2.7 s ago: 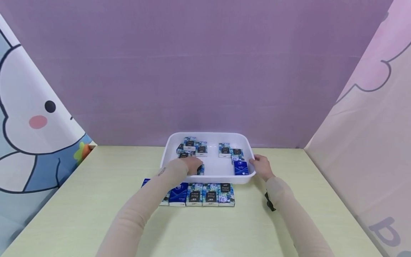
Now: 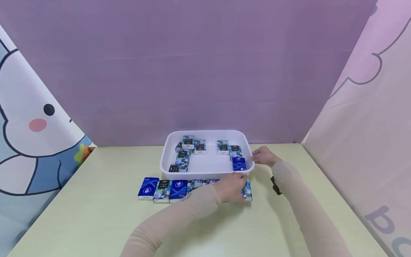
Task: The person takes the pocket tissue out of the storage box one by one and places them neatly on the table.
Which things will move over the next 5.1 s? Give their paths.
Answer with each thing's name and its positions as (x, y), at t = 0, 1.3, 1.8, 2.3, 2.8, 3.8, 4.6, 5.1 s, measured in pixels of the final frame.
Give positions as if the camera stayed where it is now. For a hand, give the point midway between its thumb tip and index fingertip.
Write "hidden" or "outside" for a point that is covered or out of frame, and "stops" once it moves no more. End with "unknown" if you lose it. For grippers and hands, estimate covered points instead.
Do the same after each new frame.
left hand: (245, 189) (237, 195) (237, 194) (237, 193) (225, 196) (161, 154) (166, 158) (166, 158)

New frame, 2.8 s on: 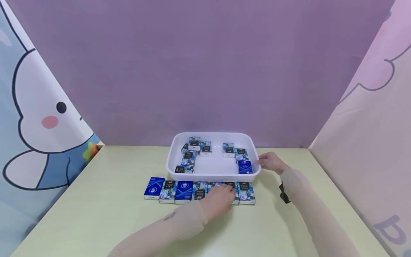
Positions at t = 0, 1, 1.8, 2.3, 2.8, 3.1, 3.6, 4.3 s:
left hand: (231, 199) (168, 154) (172, 159) stops
right hand: (256, 161) (258, 162) (263, 165) (261, 160) (247, 161) (242, 169) (241, 170) (240, 171)

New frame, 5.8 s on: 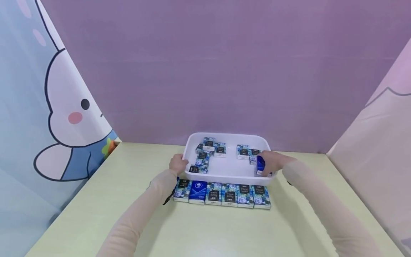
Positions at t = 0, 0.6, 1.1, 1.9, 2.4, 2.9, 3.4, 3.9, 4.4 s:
dark blue pocket tissue pack: (261, 165) (269, 163) (278, 175) (281, 197) (276, 198) stops
right hand: (257, 168) (265, 166) (274, 179) (278, 199) (272, 200) (270, 199) (270, 197) (274, 197) (273, 197)

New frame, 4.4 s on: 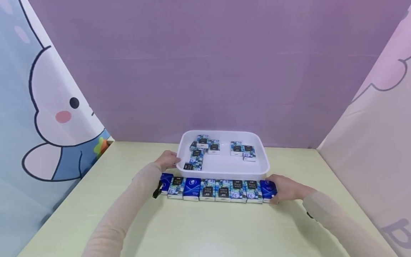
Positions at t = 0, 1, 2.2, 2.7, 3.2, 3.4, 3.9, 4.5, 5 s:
floral pocket tissue pack: (249, 153) (249, 153) (249, 153) (249, 154) (249, 154) (248, 154) (248, 154) (249, 149) (267, 149)
right hand: (266, 192) (269, 172) (247, 150) (246, 152) (246, 153) (246, 153) (246, 153) (245, 149) (262, 151)

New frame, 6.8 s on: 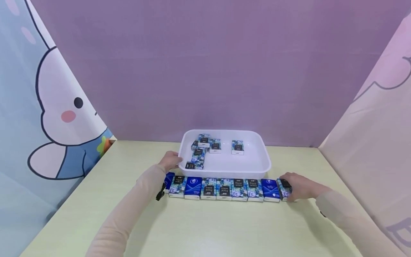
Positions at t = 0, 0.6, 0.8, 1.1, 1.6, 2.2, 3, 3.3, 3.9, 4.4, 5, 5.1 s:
left hand: (181, 158) (181, 158) (181, 158) (181, 158) (181, 157) (180, 156) (177, 153) (181, 161) (185, 173) (185, 164) (192, 163) (194, 165)
right hand: (281, 191) (280, 192) (280, 192) (280, 192) (280, 193) (279, 186) (275, 160) (270, 154) (263, 156) stops

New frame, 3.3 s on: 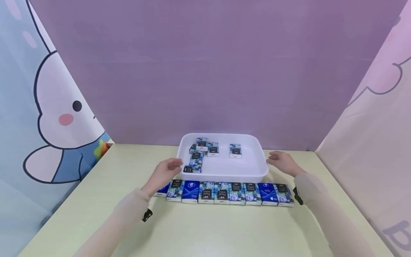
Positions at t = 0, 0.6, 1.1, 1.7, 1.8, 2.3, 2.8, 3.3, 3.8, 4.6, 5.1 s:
floral pocket tissue pack: (192, 169) (192, 169) (192, 169) (191, 170) (191, 170) (193, 170) (194, 170) (196, 170) (191, 165) (185, 166) (163, 194)
left hand: (180, 164) (184, 176) (184, 167) (191, 167) (192, 168) (200, 174) (200, 173) (197, 170) (194, 161) (186, 166) (165, 191)

